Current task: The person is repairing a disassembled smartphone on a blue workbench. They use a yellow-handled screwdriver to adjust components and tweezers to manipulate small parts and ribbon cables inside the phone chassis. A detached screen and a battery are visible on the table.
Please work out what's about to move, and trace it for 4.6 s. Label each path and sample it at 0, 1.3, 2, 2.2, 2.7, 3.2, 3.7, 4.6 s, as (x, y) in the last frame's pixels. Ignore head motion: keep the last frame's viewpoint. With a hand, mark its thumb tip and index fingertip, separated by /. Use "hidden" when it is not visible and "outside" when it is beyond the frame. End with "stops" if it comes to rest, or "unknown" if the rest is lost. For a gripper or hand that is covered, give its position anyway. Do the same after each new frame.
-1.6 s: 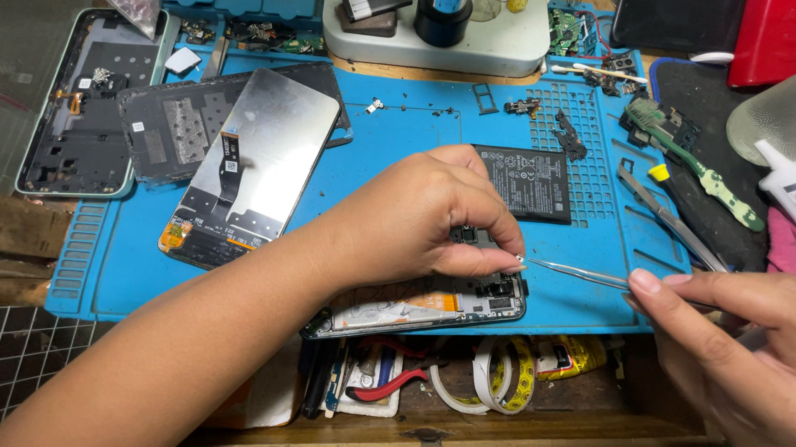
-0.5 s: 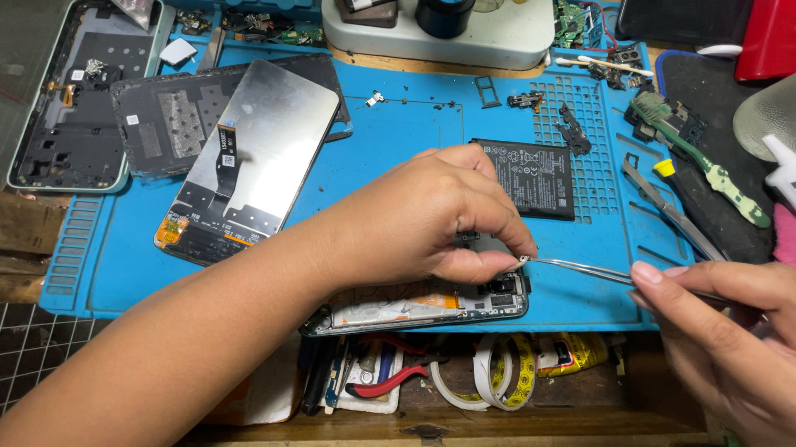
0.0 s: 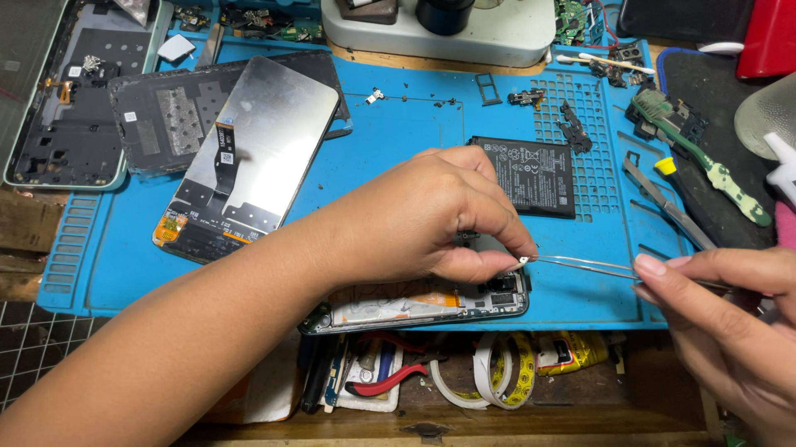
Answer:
open smartphone chassis with orange ribbon cable: (420, 293) (420, 293) (420, 293) (420, 293) (420, 293) (420, 293) (420, 293) (463, 309)
curved metal tweezers: (617, 271) (618, 272) (634, 255) (627, 273) (592, 295) (592, 296) (602, 303) (609, 297)
tiny silver metal bracket: (524, 261) (523, 264) (521, 261) (523, 250) (520, 253) (525, 256) (538, 268) (542, 262)
left hand: (504, 278)/(526, 257) (513, 277)/(524, 261) (508, 274)/(513, 263) (510, 265)/(509, 249) (510, 268)/(505, 252) (510, 270)/(506, 254) (435, 379)/(476, 247) (474, 410)/(448, 302)
right hand: (652, 293)/(644, 260) (662, 304)/(646, 265) (682, 279)/(673, 241) (649, 306)/(651, 274) (612, 325)/(613, 294) (606, 320)/(608, 293) (616, 321)/(627, 294) (622, 317)/(629, 290)

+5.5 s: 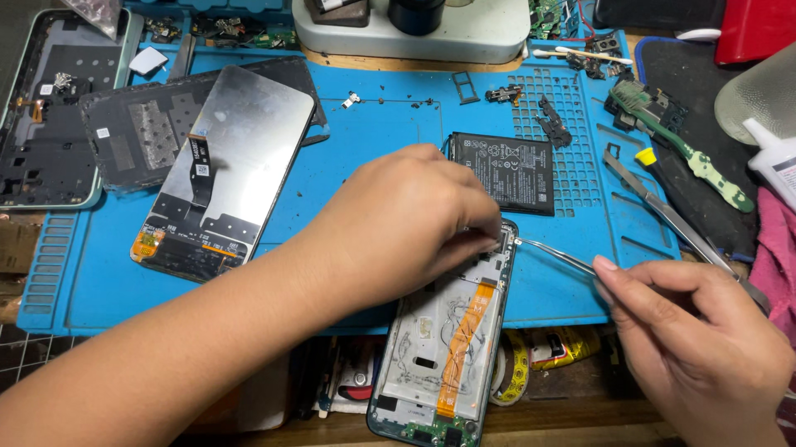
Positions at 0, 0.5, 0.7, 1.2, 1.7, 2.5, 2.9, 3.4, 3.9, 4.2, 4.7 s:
curved metal tweezers: (590, 269) (575, 258) (572, 257) (570, 257) (568, 252) stops
tiny silver metal bracket: (517, 241) (511, 234) (510, 233) (510, 232) (507, 231) (502, 230) (503, 230) (503, 229) (506, 233) stops
left hand: (485, 249)/(482, 230) (491, 200)/(482, 186) (491, 202)/(487, 187) (473, 232)/(492, 223) (462, 261)/(492, 241) (453, 230)/(462, 228) (455, 232)/(467, 230) (458, 239)/(466, 237) (462, 244)/(464, 234) stops
right hand: (605, 300)/(604, 262) (595, 287)/(583, 251) (590, 281)/(577, 250) (591, 281)/(576, 250) (598, 273)/(572, 244) (591, 265)/(573, 238) (589, 265)/(572, 236) (592, 264)/(575, 234) (603, 272)/(579, 241) stops

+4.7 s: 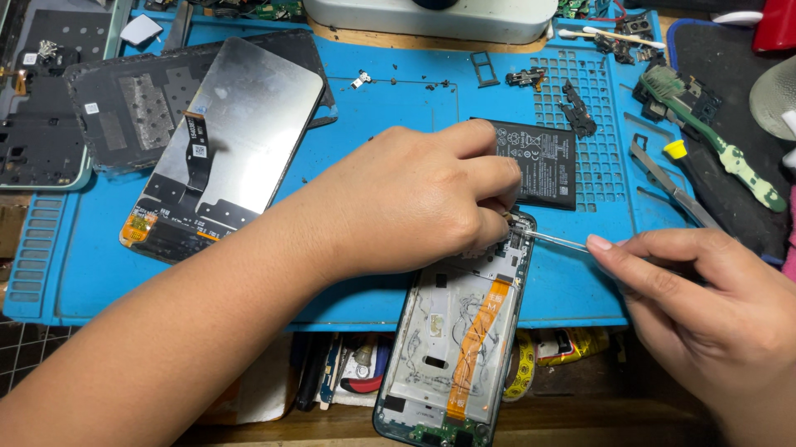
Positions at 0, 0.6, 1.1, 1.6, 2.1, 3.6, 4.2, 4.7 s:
open smartphone chassis with orange ribbon cable: (455, 330) (455, 331) (454, 328) (455, 331) (455, 333) (471, 338) stops
curved metal tweezers: (585, 248) (586, 249) (585, 248) (618, 240) (662, 211) (680, 232) stops
black screwdriver with yellow cap: (706, 187) (706, 187) (706, 187) (706, 187) (706, 187) (706, 187) (786, 110) outside
left hand: (481, 239)/(481, 229) (479, 237)/(481, 232) (477, 238)/(477, 230) (473, 229)/(485, 229) (475, 227)/(505, 221) (471, 219)/(479, 197) (465, 219)/(473, 204) (463, 219)/(471, 204)
right hand: (621, 273)/(598, 240) (619, 274)/(597, 241) (626, 272)/(596, 243) (646, 264)/(645, 238) (680, 243)/(669, 216) (699, 175)/(698, 152) outside/(793, 87) (706, 38)/outside

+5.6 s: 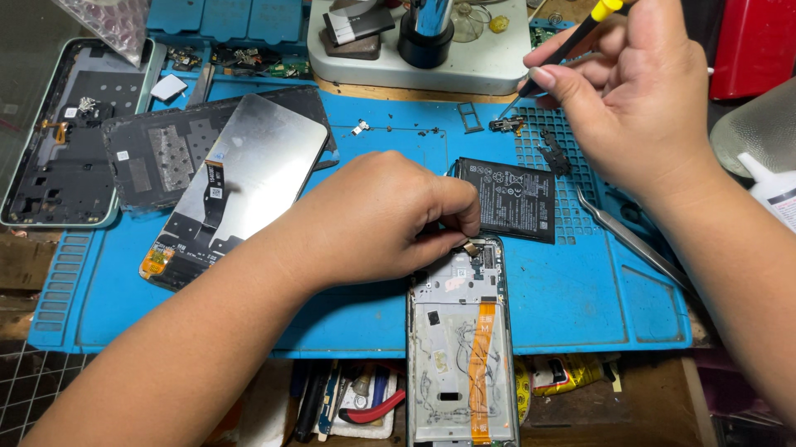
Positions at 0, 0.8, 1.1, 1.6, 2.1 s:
black screwdriver with yellow cap: (556, 58) (673, 231) (605, 365) (618, 389) (726, 316)
right hand: (557, 63)/(587, 18) (664, 248)/(724, 184) (627, 400)/(603, 369) (591, 390)/(584, 364) (699, 325)/(681, 314)

